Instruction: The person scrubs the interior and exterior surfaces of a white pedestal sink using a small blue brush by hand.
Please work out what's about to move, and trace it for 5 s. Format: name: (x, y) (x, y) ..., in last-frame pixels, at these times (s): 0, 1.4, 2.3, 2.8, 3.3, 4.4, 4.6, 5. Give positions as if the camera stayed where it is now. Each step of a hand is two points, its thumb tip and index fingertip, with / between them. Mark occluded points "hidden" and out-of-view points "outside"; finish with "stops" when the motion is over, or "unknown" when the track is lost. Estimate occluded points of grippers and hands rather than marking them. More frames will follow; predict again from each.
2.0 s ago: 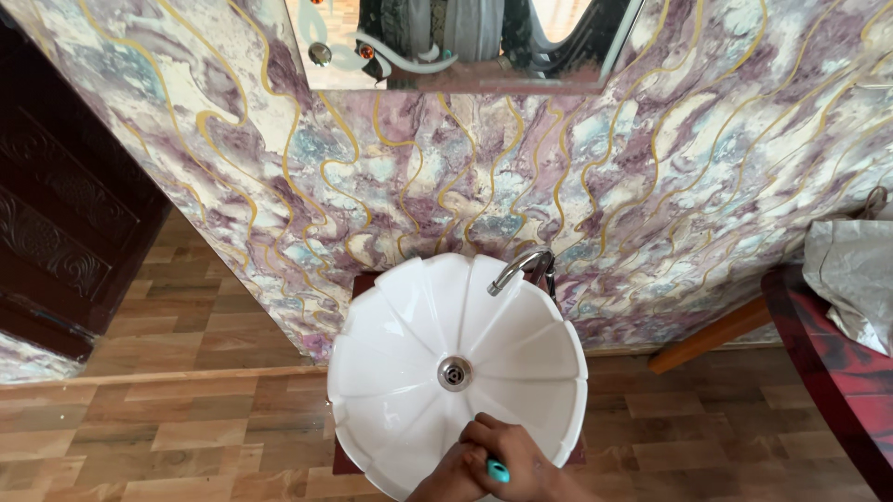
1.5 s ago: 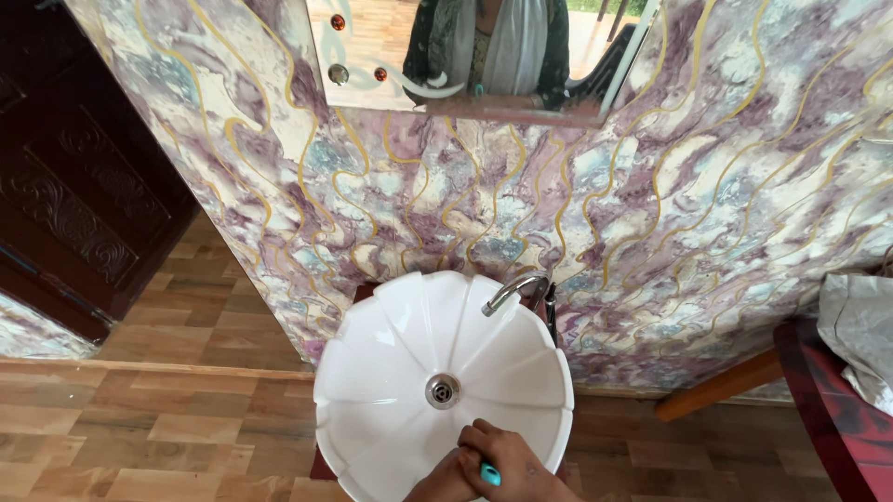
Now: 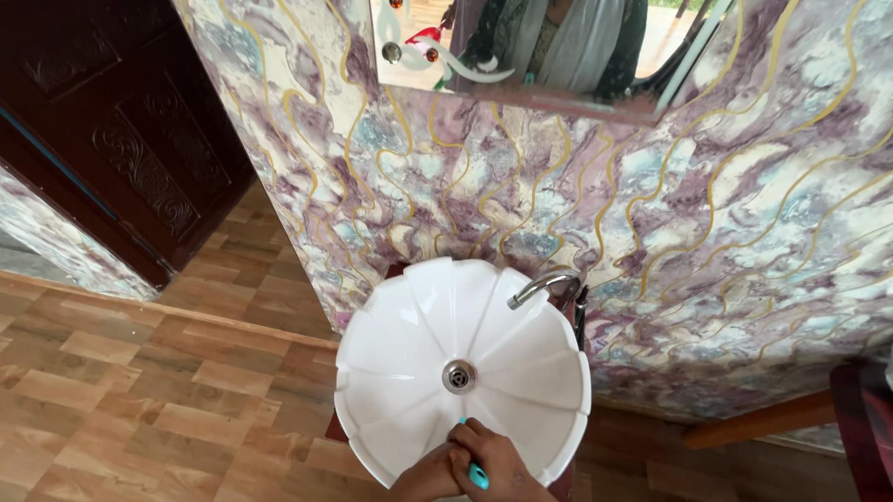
small blue scrub brush: (470, 452) (422, 423) (428, 422) (433, 426) stops
left hand: (472, 469)/(469, 461) (447, 456)/(444, 453) (453, 460)/(443, 456) (460, 465)/(453, 458) (462, 466)/(453, 458) (460, 469)/(449, 466) stops
right hand: (457, 453)/(455, 443) (423, 434)/(415, 416) (433, 437)/(428, 417) (440, 443)/(432, 421) (441, 444)/(435, 423) stops

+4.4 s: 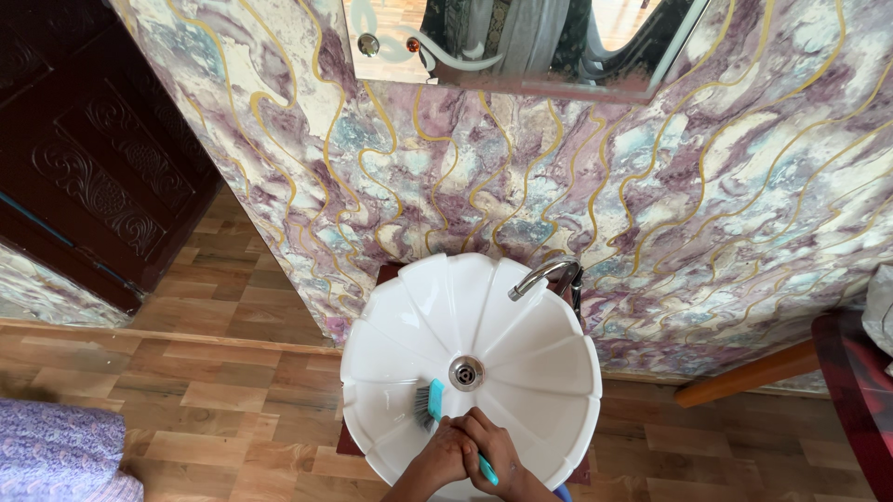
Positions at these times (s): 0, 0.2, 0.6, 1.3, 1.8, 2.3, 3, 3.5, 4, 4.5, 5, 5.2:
small blue scrub brush: (449, 423) (450, 423) (450, 423) (450, 424) (449, 425) (449, 426) (447, 426) (458, 451) (479, 441) (494, 425) (494, 429) (484, 409)
left hand: (476, 459)/(465, 458) (478, 459)/(466, 456) (478, 460)/(466, 458) (478, 459)/(467, 458) (478, 458)/(469, 457) (478, 459)/(470, 457) (474, 458)/(469, 451) (470, 478)/(473, 457) (484, 458)/(486, 442) (502, 453)/(507, 432) (512, 453)/(510, 441) (510, 432)/(506, 427)
right hand: (462, 445)/(454, 423) (463, 445)/(454, 422) (464, 445)/(455, 423) (463, 446)/(454, 425) (463, 448)/(453, 426) (463, 449)/(453, 427) (456, 454)/(444, 425) (446, 483)/(445, 464) (458, 468)/(458, 452) (472, 462)/(474, 443) (494, 457)/(487, 439) (495, 430)/(485, 418)

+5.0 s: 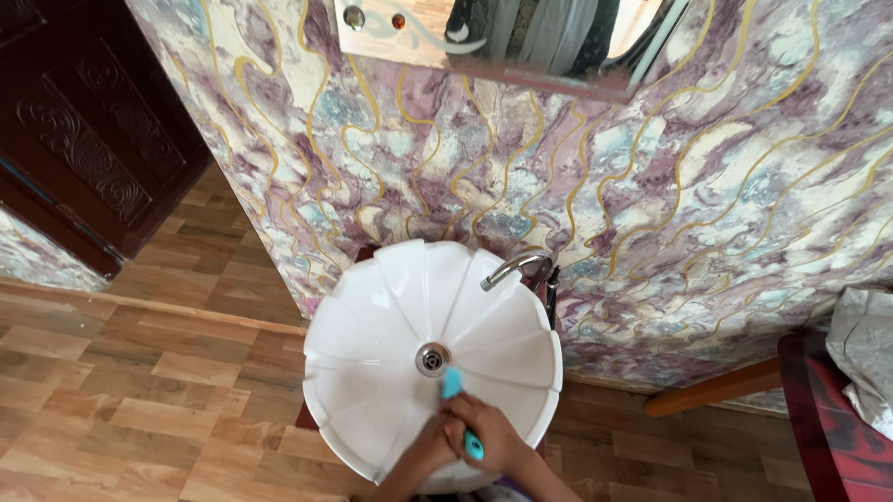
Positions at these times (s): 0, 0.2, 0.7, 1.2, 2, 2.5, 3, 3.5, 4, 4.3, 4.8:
small blue scrub brush: (456, 406) (449, 386) (438, 384) (440, 392) (436, 404) (428, 402) (428, 398) (423, 392) (393, 394) (387, 414) (400, 408)
left hand: (474, 433)/(474, 422) (474, 413)/(471, 408) (448, 415)/(449, 402) (449, 426)/(450, 410) (453, 439)/(453, 425) (448, 432)/(449, 418) (449, 434)/(446, 427) (440, 424)/(442, 412) (422, 426)/(422, 416) (416, 433)/(414, 426) (411, 439)/(416, 422)
right hand: (450, 427)/(446, 410) (454, 402)/(446, 390) (431, 415)/(430, 400) (432, 427)/(430, 409) (433, 439)/(426, 420) (424, 430)/(418, 410) (424, 420)/(418, 403) (410, 421)/(408, 402) (393, 420)/(387, 400) (390, 425)/(381, 406) (376, 430)/(376, 410)

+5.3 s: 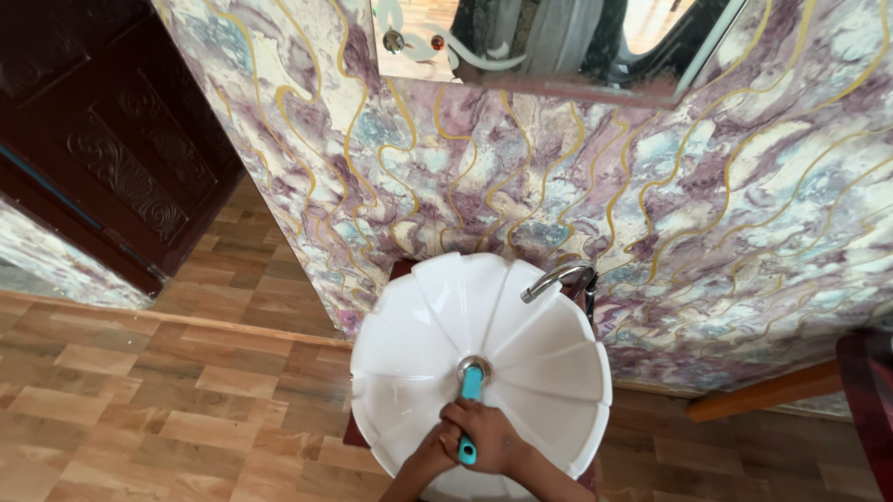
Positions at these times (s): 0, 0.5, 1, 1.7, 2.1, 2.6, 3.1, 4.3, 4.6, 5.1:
small blue scrub brush: (469, 406) (490, 406) (509, 407) (533, 416) (501, 404) (505, 412) (507, 402) (518, 402) (498, 390) (484, 396)
left hand: (473, 440)/(473, 428) (507, 435)/(505, 417) (522, 427)/(518, 420) (534, 419)/(530, 413) (527, 404)/(523, 397) (531, 410)/(529, 402) (536, 422)/(534, 411) (531, 429)/(532, 405) (518, 420)/(519, 396) (509, 427)/(508, 405)
right hand: (447, 441)/(450, 421) (502, 441)/(495, 420) (532, 444)/(519, 425) (518, 418)/(510, 410) (511, 394)/(499, 391) (519, 403)/(506, 398) (513, 435)/(505, 419) (521, 445)/(505, 414) (504, 438)/(491, 408) (489, 437)/(474, 408)

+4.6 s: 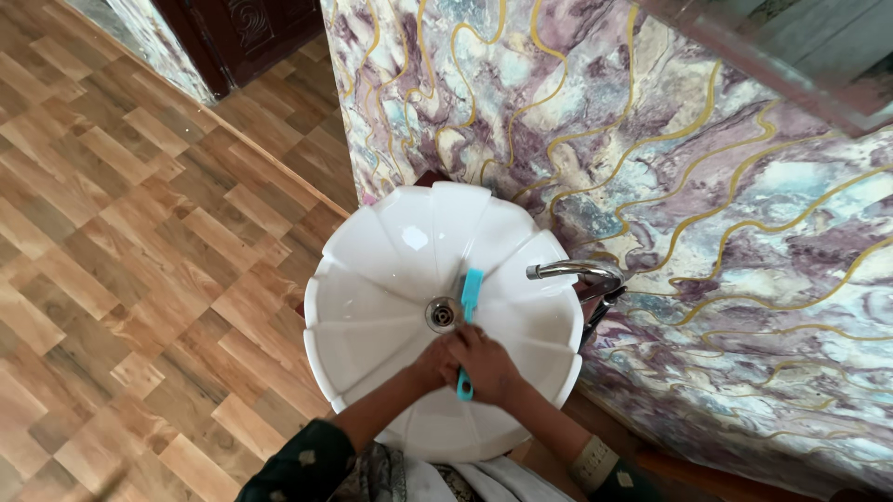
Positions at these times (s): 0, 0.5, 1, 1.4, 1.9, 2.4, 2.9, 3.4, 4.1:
small blue scrub brush: (466, 326) (451, 325) (435, 363) (435, 324) (430, 353) (397, 363) (419, 329) (397, 306) (437, 323)
left hand: (471, 362)/(484, 342) (460, 364)/(469, 345) (460, 340)/(467, 318) (455, 356)/(464, 337) (449, 380)/(458, 357) (421, 397)/(430, 370) (415, 364)/(423, 341) (405, 343)/(418, 320) (398, 350)/(427, 342)
right hand: (447, 371)/(449, 338) (435, 362)/(434, 330) (437, 394)/(430, 363) (431, 367)/(424, 331) (425, 390)/(416, 354) (400, 408)/(391, 369) (391, 365)/(391, 336) (383, 355)/(385, 322) (375, 324)/(396, 309)

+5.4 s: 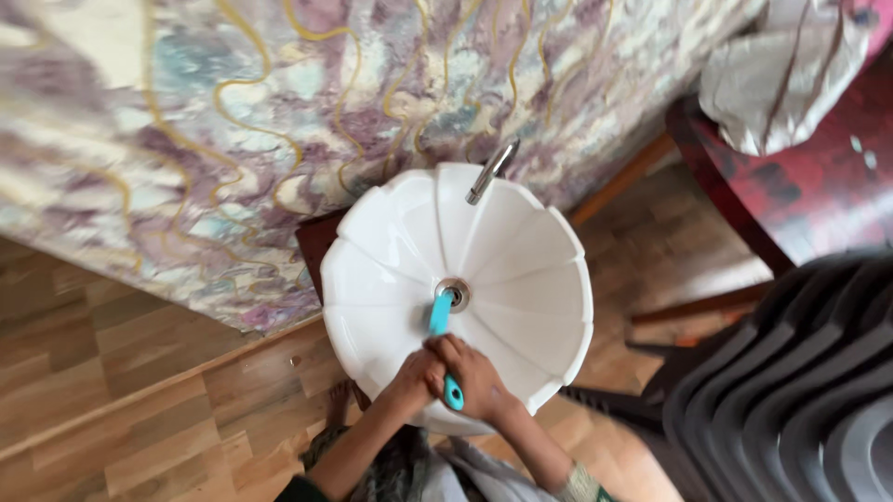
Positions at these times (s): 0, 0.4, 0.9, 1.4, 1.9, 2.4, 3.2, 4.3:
small blue scrub brush: (442, 342) (426, 318) (441, 288) (436, 296) (436, 309) (422, 331) (413, 332) (432, 309)
left hand: (455, 372)/(451, 367) (428, 378)/(437, 363) (426, 347)/(440, 331) (409, 335)/(422, 325) (411, 331)/(424, 330) (407, 341)/(418, 341) (397, 341)/(415, 337) (412, 334)/(421, 331)
right hand: (429, 374)/(430, 341) (396, 336)/(416, 303) (397, 310)/(427, 283) (388, 300)/(415, 278) (394, 291)/(422, 280) (398, 297)/(421, 296) (384, 300)/(407, 300) (397, 295)/(421, 293)

